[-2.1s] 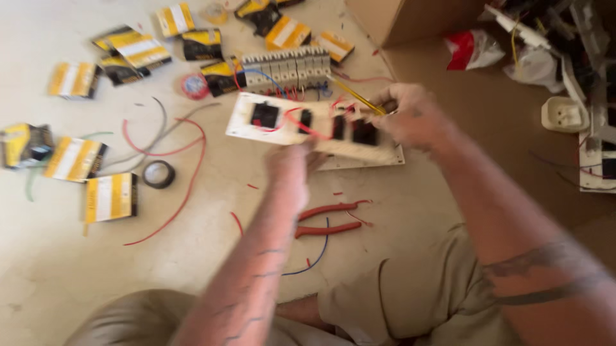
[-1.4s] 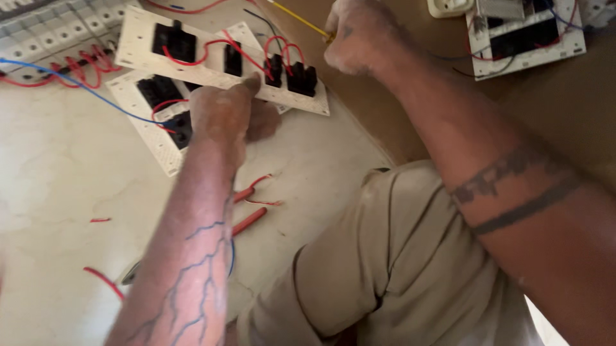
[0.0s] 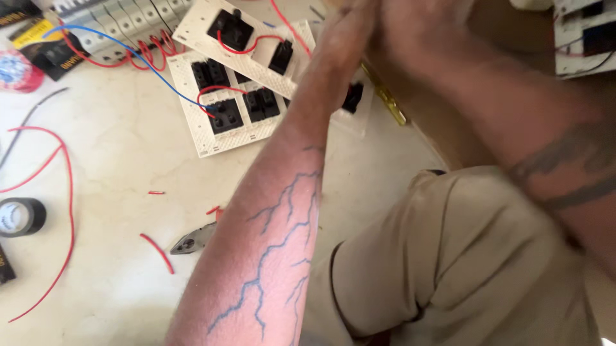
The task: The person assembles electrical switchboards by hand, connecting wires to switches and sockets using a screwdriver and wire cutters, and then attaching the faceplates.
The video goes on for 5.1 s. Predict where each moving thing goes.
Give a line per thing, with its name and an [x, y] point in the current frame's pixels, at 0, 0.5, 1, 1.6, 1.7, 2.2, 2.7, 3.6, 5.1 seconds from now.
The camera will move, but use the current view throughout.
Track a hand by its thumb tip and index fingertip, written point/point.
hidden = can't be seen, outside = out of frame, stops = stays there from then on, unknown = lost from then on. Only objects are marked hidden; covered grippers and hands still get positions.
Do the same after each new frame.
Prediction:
white switch plate with red wires: [274, 60] [274, 60] [274, 60] [274, 60] [274, 60] [252, 76] [247, 18] [216, 8] [216, 8]
white socket plate with red, blue and black wires: hidden [328, 55] [204, 94] [140, 136] [151, 139] [161, 151] [180, 139] [176, 143] [157, 126]
left hand: [372, 18]/[377, 19] [275, 33]/[306, 24] [27, 60]/[100, 50] outside/[27, 142] [19, 130]/[41, 143] [80, 150]/[73, 142] [102, 164]/[79, 137] [94, 178]/[72, 147] [100, 230]/outside
right hand: [385, 33]/[395, 16] [289, 133]/[301, 57] [324, 36]/[338, 9] [332, 53]/[351, 17] [312, 57]/[331, 18] [247, 170]/[260, 57] [279, 78]/outside [262, 142]/[250, 98] [264, 104]/[303, 12]

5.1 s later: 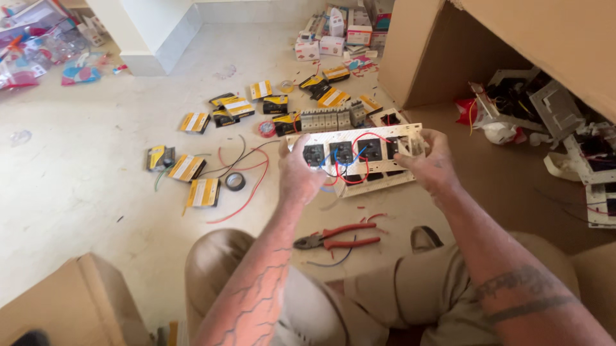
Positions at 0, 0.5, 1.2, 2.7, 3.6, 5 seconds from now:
white socket plate with red, blue and black wires: [356, 150] [348, 156] [339, 156] [333, 157] [334, 154] [332, 148]
left hand: [326, 171]/[308, 135] [307, 166]/[303, 145] [315, 173]/[301, 146] [292, 167]/[282, 139] [297, 165]/[284, 138] [285, 133]/[281, 141]
right hand: [394, 158]/[420, 135] [387, 159]/[401, 145] [376, 165]/[394, 148] [378, 169]/[372, 155] [364, 153]/[373, 144] [368, 159]/[367, 149]

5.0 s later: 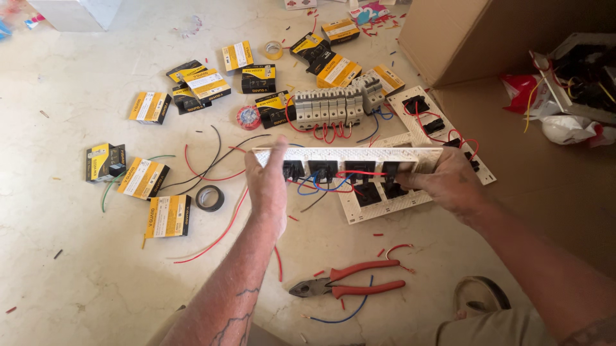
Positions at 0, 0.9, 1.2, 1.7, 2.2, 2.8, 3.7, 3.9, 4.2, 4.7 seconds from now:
white socket plate with red, blue and black wires: [348, 162] [350, 168] [348, 167] [349, 153] [353, 156] [352, 164] [350, 171] [349, 173] [347, 178] [343, 186]
left hand: [280, 143]/[273, 148] [282, 143]/[271, 158] [282, 149]/[278, 154] [262, 158]/[257, 133] [266, 141]/[266, 131] [296, 155]/[288, 155] [298, 162]/[288, 163] [298, 162]/[287, 162] [305, 167]/[284, 167] [316, 181]/[272, 159]
right hand: [398, 177]/[396, 162] [401, 172]/[393, 158] [401, 180]/[395, 162] [402, 173]/[405, 142] [400, 166]/[404, 132] [404, 154]/[408, 153] [403, 161]/[401, 162] [402, 163]/[402, 165] [398, 172]/[408, 177] [397, 190]/[397, 187]

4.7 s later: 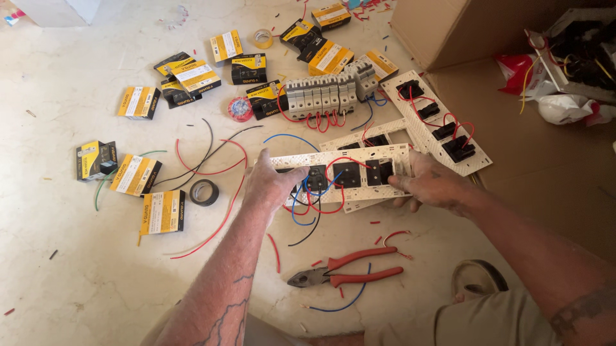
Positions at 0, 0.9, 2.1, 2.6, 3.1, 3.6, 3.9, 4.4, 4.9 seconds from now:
yellow screwdriver: hidden [474, 184] [474, 184] [474, 184] [474, 200] [474, 211] [456, 229] [397, 184] [378, 180]
white socket plate with red, blue and black wires: [335, 175] [335, 181] [337, 178] [338, 186] [326, 194] [325, 194] [321, 195] [305, 195] [283, 195]
left hand: [307, 172]/[262, 151] [324, 200]/[278, 164] [326, 182]/[289, 161] [333, 198]/[294, 182] [323, 187]/[304, 162] [325, 191]/[321, 178] [321, 192]/[317, 182] [321, 206]/[307, 189] [302, 197]/[307, 188]
right hand: [389, 178]/[389, 174] [384, 185]/[397, 161] [386, 183]/[394, 162] [387, 189]/[406, 151] [396, 191]/[396, 157] [467, 205]/[483, 198] [445, 225]/[456, 228] [403, 180]/[406, 178] [368, 190]/[371, 177]

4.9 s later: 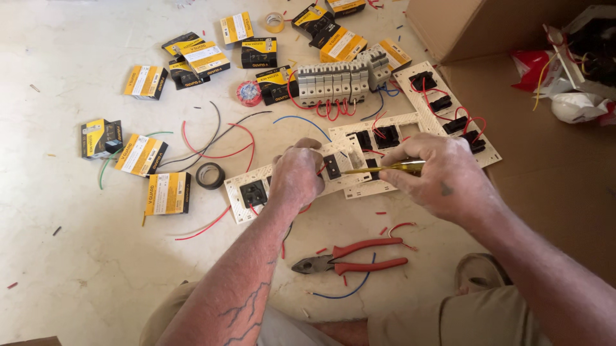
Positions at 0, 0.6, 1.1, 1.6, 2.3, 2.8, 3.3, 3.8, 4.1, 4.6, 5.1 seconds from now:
yellow screwdriver: [397, 167] [379, 165] [351, 164] [374, 163] [364, 166] [369, 174] [357, 179] [368, 171] stops
white socket plate with red, blue and black wires: [294, 180] [288, 177] [281, 175] [300, 192] [298, 193] [285, 180] [284, 179] [282, 180] [284, 180] [292, 185] [294, 194]
left hand: [313, 182]/[318, 174] [309, 174]/[318, 171] [305, 175]/[309, 165] [314, 174]/[312, 163] [309, 173]/[308, 162] [302, 176]/[305, 171] [304, 175]/[307, 169] [304, 174]/[308, 163] [307, 175]/[308, 165] [322, 176]/[309, 169] [309, 165]/[307, 159]
right hand: [385, 178]/[388, 165] [368, 172]/[372, 160] [363, 181]/[358, 166] [361, 163]/[365, 153] [361, 173]/[359, 157] [368, 168]/[368, 181] [355, 184]/[364, 180] [359, 173]/[363, 166] stops

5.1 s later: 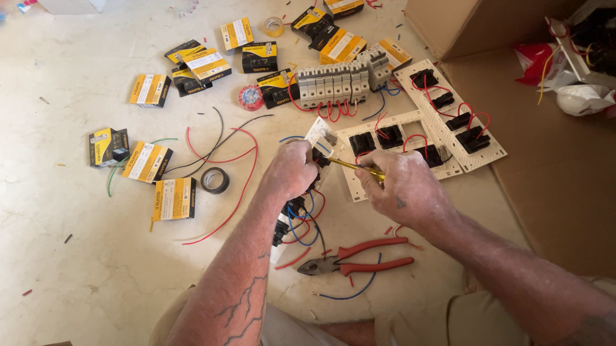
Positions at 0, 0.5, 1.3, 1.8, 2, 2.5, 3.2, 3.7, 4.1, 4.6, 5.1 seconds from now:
yellow screwdriver: [367, 170] [365, 170] [363, 176] [370, 191] [369, 190] [360, 189] [321, 186] [318, 184] [331, 165] [352, 148] [357, 161]
white socket plate with red, blue and black wires: [297, 195] [298, 195] [300, 195] [299, 203] [296, 203] [299, 206] [301, 197] [309, 204] [305, 190] [288, 178] [285, 171]
left hand: [311, 166]/[310, 160] [308, 168]/[308, 161] [316, 175]/[308, 169] [282, 176]/[276, 171] [265, 194]/[262, 177] [281, 181]/[271, 183] [295, 189]/[288, 166] [296, 207]/[293, 188] [287, 177]/[293, 167] [324, 181]/[323, 170] [324, 186]/[318, 178]
right hand: [359, 173]/[363, 163] [359, 175]/[363, 167] [364, 181]/[368, 177] [368, 198]/[371, 190] [368, 199]/[371, 190] [360, 199]/[361, 190] [305, 198]/[317, 196] [312, 191]/[310, 187] [315, 169]/[319, 180] [332, 148]/[334, 162] [341, 161]/[343, 166]

